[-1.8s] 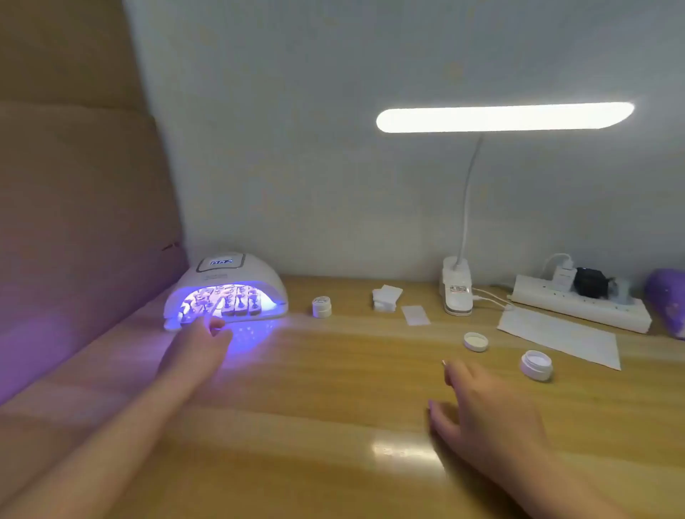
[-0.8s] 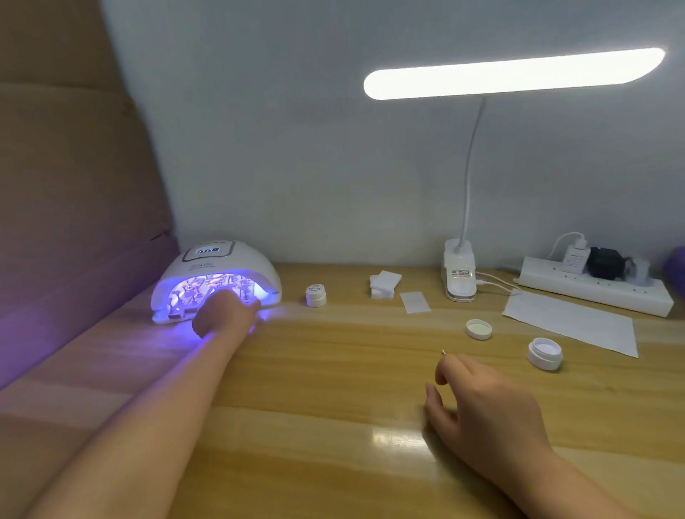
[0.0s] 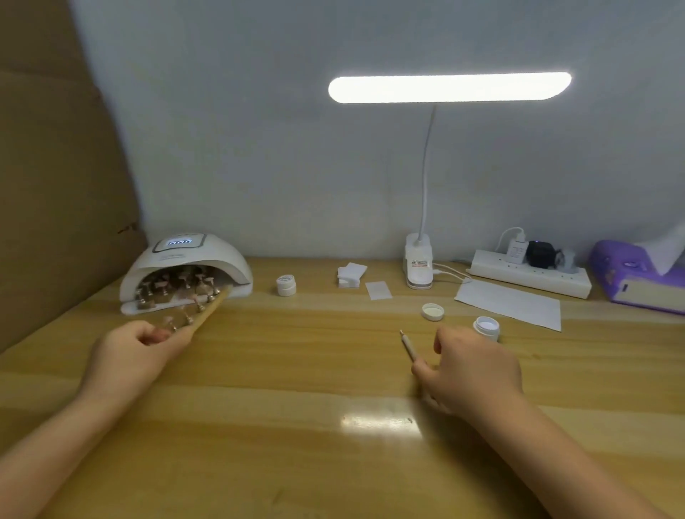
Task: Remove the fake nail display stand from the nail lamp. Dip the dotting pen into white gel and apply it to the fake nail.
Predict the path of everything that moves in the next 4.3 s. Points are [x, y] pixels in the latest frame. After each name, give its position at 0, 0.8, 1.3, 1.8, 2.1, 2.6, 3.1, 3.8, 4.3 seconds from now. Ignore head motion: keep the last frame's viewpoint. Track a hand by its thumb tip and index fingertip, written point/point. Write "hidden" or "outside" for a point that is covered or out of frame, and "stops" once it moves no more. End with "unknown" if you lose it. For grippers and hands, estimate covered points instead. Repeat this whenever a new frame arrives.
wooden fake nail display stand: [201, 312] [378, 303] [397, 357] [404, 366] stops
white dotting pen: [415, 357] [439, 301] [431, 314] [390, 346] [377, 341] [373, 340] [364, 344] [318, 281] [336, 288]
open jar of white gel: [486, 327] [486, 327] [486, 327] [486, 327] [486, 327] [486, 327] [483, 329] [399, 329] [394, 337]
pink fake nail on a metal holder: [171, 324] [345, 307] [363, 346] hidden hidden hidden [379, 360] stops
left hand: [196, 331]/[171, 347] [344, 322]/[333, 319] [365, 356]/[356, 346] [378, 375]/[396, 319] [378, 377]/[393, 325] [385, 365]/[392, 321] [378, 347]/[379, 304] [333, 268]/[351, 285] [353, 279]/[367, 295]
right hand: [414, 344]/[435, 344] [441, 305]/[440, 319] [432, 312]/[429, 330] [387, 343]/[392, 365] [387, 334]/[393, 358] [471, 342]/[510, 301] [473, 326]/[510, 293] [388, 346]/[420, 274] [381, 355]/[416, 277]

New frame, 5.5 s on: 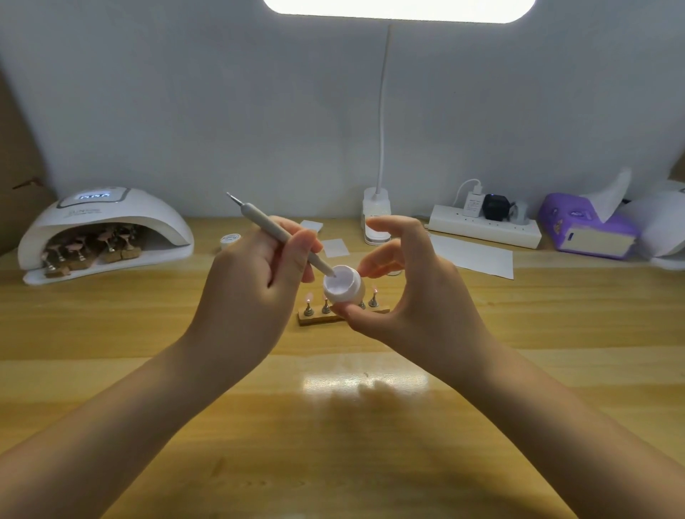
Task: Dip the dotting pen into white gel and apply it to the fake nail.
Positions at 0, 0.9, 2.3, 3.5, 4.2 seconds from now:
wooden fake nail display stand: [331, 317] [331, 317] [331, 317] [346, 296] [356, 319]
white dotting pen: [283, 235] [263, 236] [256, 240] [250, 268] [263, 277]
open jar of white gel: [344, 286] [350, 272] [416, 290] stops
pink fake nail on a metal holder: [308, 306] [308, 306] [308, 306] [311, 290] [324, 309]
left hand: [309, 227]/[320, 245] [263, 231]/[292, 233] [259, 235]/[290, 230] [255, 261]/[284, 254] [268, 269]/[297, 263]
right hand: [330, 311]/[364, 221] [332, 293]/[382, 212] [410, 293]/[435, 252] [383, 291]/[391, 287] [385, 307]/[409, 313]

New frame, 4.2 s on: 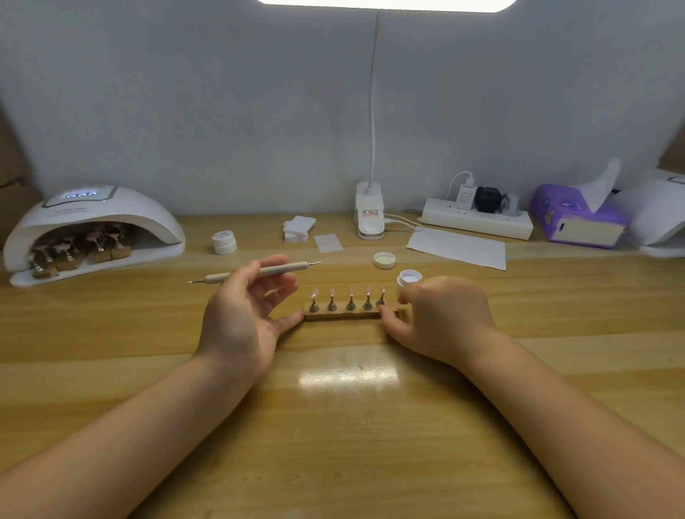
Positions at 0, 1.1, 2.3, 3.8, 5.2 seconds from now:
white dotting pen: [255, 273] [280, 280] [282, 301] [286, 303] [286, 308]
pink fake nail on a metal holder: [314, 302] [348, 304] [350, 291] stops
left hand: [260, 265]/[289, 258] [277, 267]/[313, 268] [315, 284]/[330, 276] [318, 291]/[328, 286] [320, 294]/[331, 291]
right hand: [379, 300]/[403, 306] [346, 299]/[350, 305] [349, 295]/[343, 293] stops

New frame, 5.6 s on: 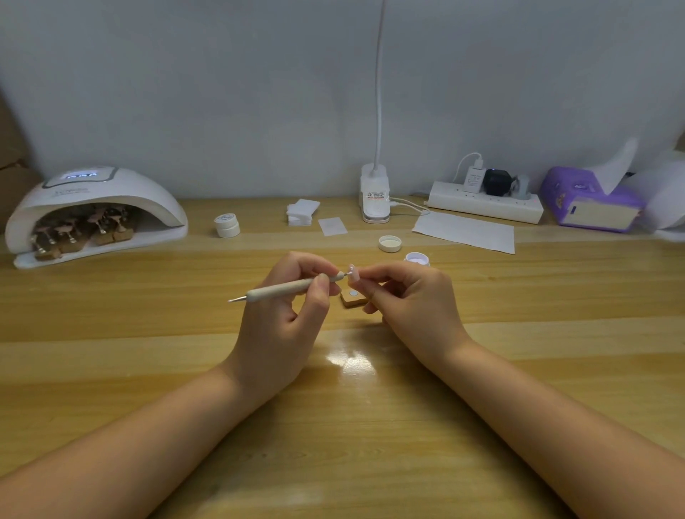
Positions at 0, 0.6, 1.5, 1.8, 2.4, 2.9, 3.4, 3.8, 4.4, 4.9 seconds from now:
white dotting pen: [291, 287] [288, 288] [287, 285] [290, 283] [287, 283] [290, 285] [292, 285] [273, 278] stops
left hand: [324, 276]/[337, 270] [324, 273]/[333, 267] [324, 271]/[334, 267] [326, 269]/[335, 266] [323, 267]/[332, 262] [330, 272]/[336, 269] [327, 273]/[337, 270] [305, 260]/[314, 249] [308, 261]/[317, 254] [311, 264]/[319, 257]

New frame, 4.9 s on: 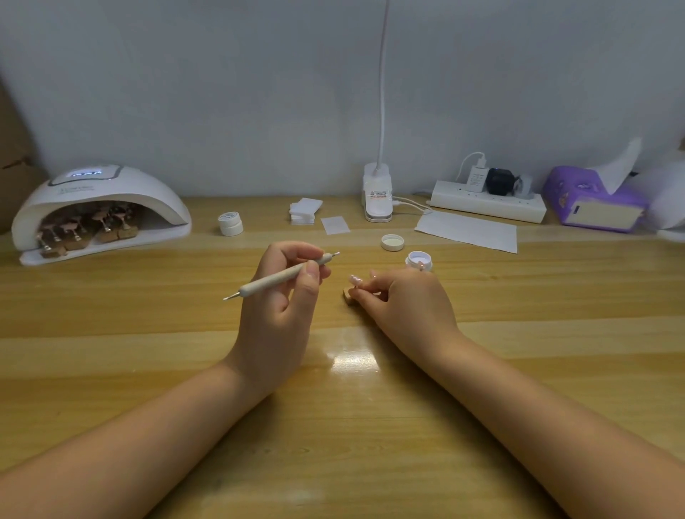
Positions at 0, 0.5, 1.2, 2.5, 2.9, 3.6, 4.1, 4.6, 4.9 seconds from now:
wooden fake nail display stand: [351, 296] [351, 296] [372, 294] [353, 297] stops
white dotting pen: [281, 276] [281, 275] [282, 276] [281, 232] [276, 229] [267, 227] [256, 225] [257, 243] [266, 253]
open jar of white gel: [418, 261] [418, 261] [417, 263] [354, 255] [352, 257] [355, 247] [436, 246] [440, 261] [440, 261]
pink fake nail on a metal holder: [356, 282] [356, 286] [335, 290] stops
left hand: [314, 262]/[322, 255] [312, 262]/[322, 253] [315, 263]/[325, 254] [323, 230]/[334, 235] [319, 225]/[328, 233] [286, 205]/[305, 221] [279, 218]/[300, 212] [286, 236]/[301, 233] [292, 244]/[307, 241]
right hand: [352, 285]/[353, 283] [437, 242]/[442, 230] [414, 273]/[429, 226] [341, 280]/[364, 209] [342, 283]/[362, 212] [343, 270]/[376, 204] [423, 249]/[458, 215] [436, 264]/[456, 225] [379, 269]/[389, 286]

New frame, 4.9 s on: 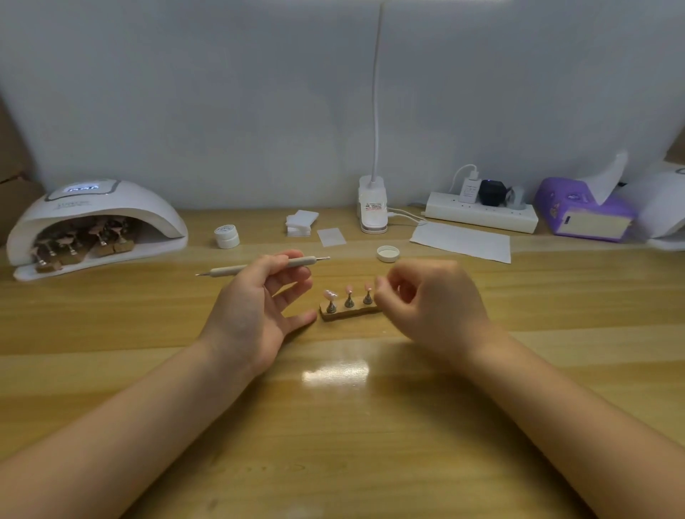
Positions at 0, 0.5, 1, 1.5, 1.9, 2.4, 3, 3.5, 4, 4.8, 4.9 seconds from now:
white dotting pen: [262, 266] [281, 272] [275, 271] [266, 258] [272, 262] stops
pink fake nail on a metal holder: [331, 302] [347, 300] [346, 300] [369, 245] [364, 244] [362, 246] [361, 248] [360, 248] [361, 248] [358, 255] [358, 255]
left hand: [288, 257]/[303, 254] [305, 267]/[320, 260] [305, 266]/[316, 261] [316, 245]/[329, 236] [321, 247]/[337, 242] [323, 249]/[336, 242] [325, 249]/[336, 245] [323, 249]/[336, 245] [319, 247]/[331, 241] [320, 250]/[338, 244] [319, 247]/[336, 241]
right hand: [375, 281]/[384, 298] [344, 305]/[337, 298] [346, 295]/[348, 305] [366, 256]/[363, 251] [363, 255]/[361, 250] [364, 258]/[361, 249] [361, 260]/[361, 249] [362, 260]/[361, 250] [361, 258]/[360, 250] [359, 261]/[356, 253] [358, 261]/[354, 253]

